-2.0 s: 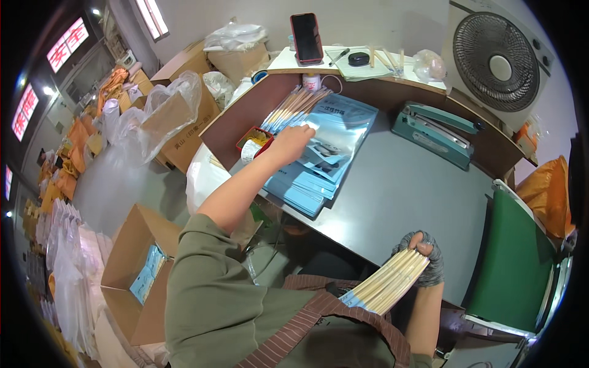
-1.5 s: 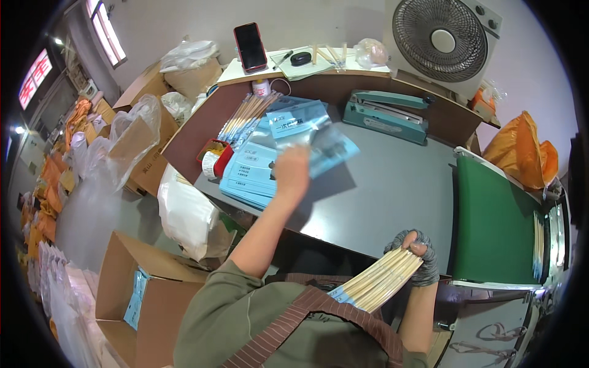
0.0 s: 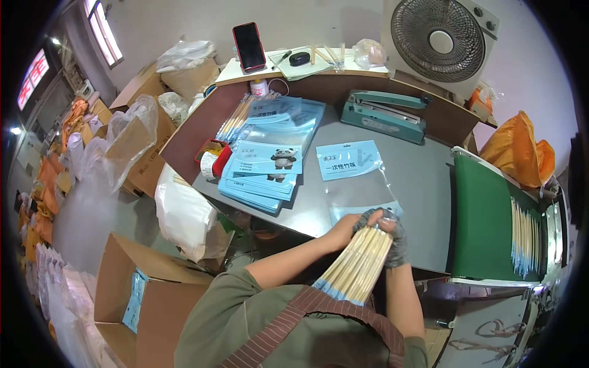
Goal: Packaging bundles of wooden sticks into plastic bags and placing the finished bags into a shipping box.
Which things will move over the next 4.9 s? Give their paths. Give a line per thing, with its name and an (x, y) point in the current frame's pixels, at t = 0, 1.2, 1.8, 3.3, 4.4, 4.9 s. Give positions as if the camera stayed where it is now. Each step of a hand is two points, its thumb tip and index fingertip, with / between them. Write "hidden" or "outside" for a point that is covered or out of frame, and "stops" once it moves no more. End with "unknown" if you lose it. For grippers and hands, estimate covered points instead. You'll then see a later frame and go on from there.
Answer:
bundle of wrapped chopsticks: (356, 265) (369, 209) (380, 196) (339, 148) (362, 154) (362, 154)
blue panda plastic bag: (357, 182) (372, 201) (404, 176) (351, 141) (389, 146) (389, 146)
bundle of wrapped chopsticks: (526, 239) (526, 239) (526, 239) (526, 239) (459, 181) (457, 185)
left hand: (364, 228)/(366, 223) (328, 261)/(337, 249) (400, 167)/(396, 149) (349, 210)/(351, 185) (405, 197)/(401, 173) (401, 188)/(397, 168)
right hand: (385, 224)/(373, 226) (390, 270)/(394, 258) (463, 151)/(452, 140) (370, 263)/(372, 260) (399, 221)/(410, 208) (404, 225)/(408, 222)

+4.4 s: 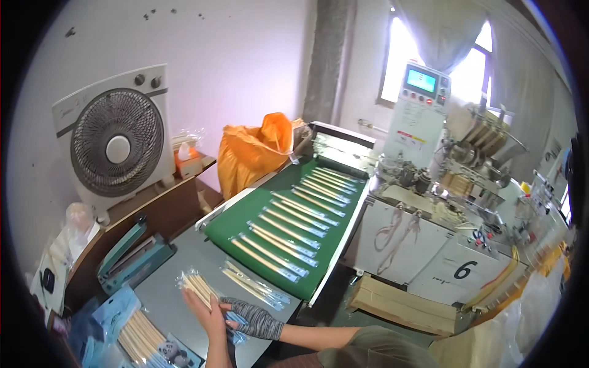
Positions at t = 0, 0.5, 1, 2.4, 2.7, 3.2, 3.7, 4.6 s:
bundle of wrapped chopsticks: (210, 304) (212, 299) (210, 298) (212, 296) (211, 295) (210, 294) (215, 301) (248, 289)
left hand: (212, 299)/(187, 289) (201, 297)/(181, 288) (191, 294)/(178, 287) (205, 299)/(188, 286) (205, 299)/(188, 285) (205, 300)/(187, 286) (224, 307)/(205, 290) (236, 294)/(211, 285)
right hand: (229, 324)/(223, 306) (235, 322)/(234, 314) (229, 322)/(231, 318) (228, 343)/(236, 340) (227, 339)/(231, 336) (228, 339)/(233, 336) (328, 205)/(337, 191) (261, 290)/(256, 266)

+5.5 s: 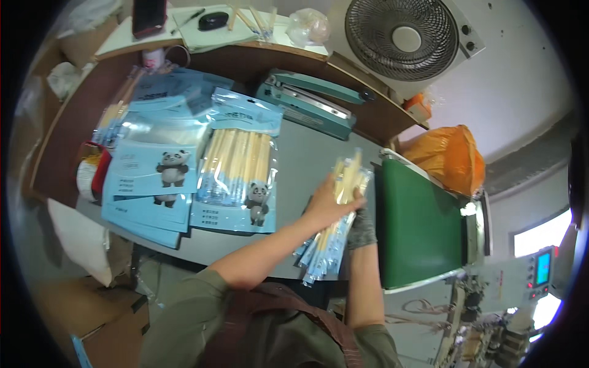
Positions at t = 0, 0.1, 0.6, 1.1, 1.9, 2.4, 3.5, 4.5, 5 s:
bundle of wrapped chopsticks: (337, 216) (356, 201) (367, 216) (310, 275) (286, 279) (301, 286) (300, 274) (304, 257) (395, 239)
blue panda plastic bag: (158, 145) (158, 145) (158, 145) (158, 145) (155, 143) (161, 93) (318, 218) (315, 232) (395, 231)
left hand: (359, 202)/(332, 170) (374, 214)/(352, 160) (356, 243)/(361, 196) (321, 286)/(324, 266) (156, 178)/(153, 172) (130, 120)/(139, 103) (288, 290)/(305, 282) (275, 276)/(286, 260) (401, 236)/(399, 213)
right hand: (353, 188)/(348, 183) (368, 192)/(363, 176) (363, 241)/(390, 182) (345, 250)/(346, 214) (307, 236)/(296, 237) (324, 250)/(312, 248) (302, 299)/(300, 280) (311, 285)/(324, 268) (427, 227)/(419, 217)

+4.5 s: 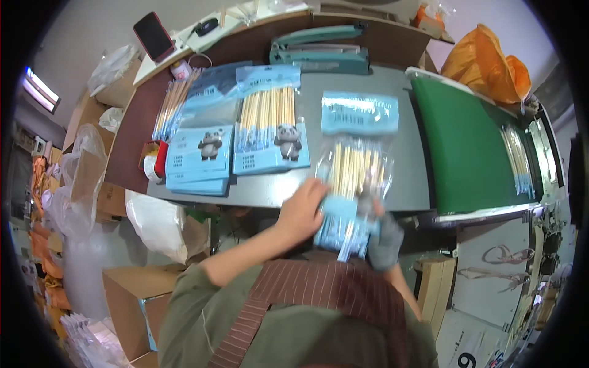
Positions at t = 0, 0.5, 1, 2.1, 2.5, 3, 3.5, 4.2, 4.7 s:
blue panda plastic bag: (270, 121) (270, 121) (270, 121) (270, 121) (270, 121) (270, 121) (270, 121) (270, 121) (280, 98)
bundle of wrapped chopsticks: (352, 191) (401, 125) (364, 151) (338, 130) (345, 116) (262, 76) (263, 99) (268, 101) (277, 130)
blue panda plastic bag: (355, 161) (404, 120) (386, 116) (349, 90) (347, 76) (259, 82) (261, 100) (268, 106) (273, 89)
left hand: (321, 213)/(329, 193) (380, 103)/(370, 83) (347, 95)/(353, 73) (313, 31)/(311, 28) (295, 16)/(299, 8) (231, 140)/(234, 129) (258, 147)/(262, 131) (265, 163)/(270, 140) (210, 53)/(214, 52)
right hand: (367, 226)/(376, 203) (449, 113)/(438, 106) (465, 89)/(454, 89) (431, 82)/(430, 70) (414, 40)/(408, 32) (331, 125)/(325, 114) (319, 154)/(316, 147) (308, 160)/(308, 145) (328, 38)/(339, 36)

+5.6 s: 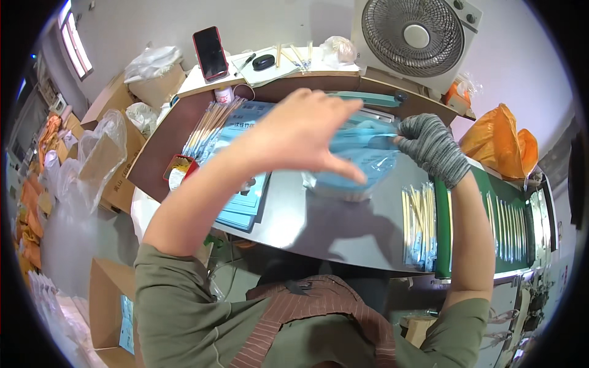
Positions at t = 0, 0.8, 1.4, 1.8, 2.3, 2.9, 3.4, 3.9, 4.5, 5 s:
blue panda plastic bag: (354, 163) (334, 209) (184, 305) (139, 298) hidden hidden hidden hidden hidden hidden
bundle of wrapped chopsticks: (345, 182) (336, 207) (184, 286) (129, 290) hidden hidden hidden hidden hidden hidden
blue panda plastic bag: (356, 154) (335, 202) (187, 293) (132, 297) hidden hidden hidden hidden hidden hidden
few loose chopsticks: hidden hidden hidden hidden hidden (517, 233) (517, 239) (479, 250) (488, 251) (463, 288)
left hand: (352, 164)/(347, 110) (365, 263)/(365, 249) (153, 311)/(161, 292) (125, 301)/(121, 292) (193, 250)/(188, 230) (306, 250)/(302, 217) (465, 232)/(473, 214) (491, 224)/(489, 233) (501, 223)/(501, 230) (488, 260)/(481, 273)
right hand: (398, 145)/(405, 142) (353, 212)/(318, 231) (187, 262)/(189, 262) (133, 277)/(133, 263) (279, 289)/(277, 273) (497, 265)/(497, 264) (510, 254)/(509, 256) (510, 254)/(510, 253) (454, 290)/(460, 288) (425, 306)/(412, 311)

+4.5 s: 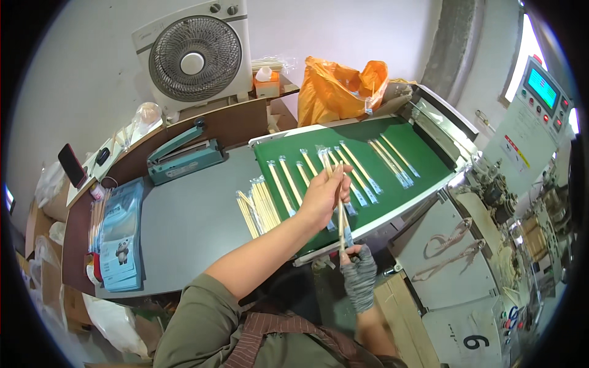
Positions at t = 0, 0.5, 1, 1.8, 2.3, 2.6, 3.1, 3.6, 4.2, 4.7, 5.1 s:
few loose chopsticks: (338, 202) (319, 257) (307, 266) (377, 225) (387, 246) (388, 259) (505, 269) hidden hidden hidden hidden
clear and blue chopstick wrappers: hidden hidden hidden (288, 323) (316, 308) (329, 307) (283, 240) (350, 52) hidden hidden hidden
bundle of wrapped chopsticks: (260, 208) (260, 208) (260, 208) (260, 208) (260, 208) (260, 208) (260, 208) (260, 208) (260, 208) (221, 230) (187, 238)
left hand: (338, 166)/(349, 171) (339, 211)/(344, 228) (313, 271)/(318, 281) (323, 295)/(321, 306) (337, 257)/(338, 268) (355, 266)/(355, 272) (272, 193)/(269, 217) (369, 34)/(362, 32) (244, 211)/(227, 201) (235, 213)/(213, 193) (211, 221)/(190, 204)
right hand: (339, 256)/(349, 250) (307, 289)/(301, 298) (335, 279)/(326, 264) (402, 196)/(390, 205) (406, 221)/(398, 229) (373, 255)/(372, 252) (515, 280)/(517, 279) (501, 287)/(510, 282) (296, 263)/(307, 244) (268, 247)/(270, 226) (265, 217)/(266, 209)

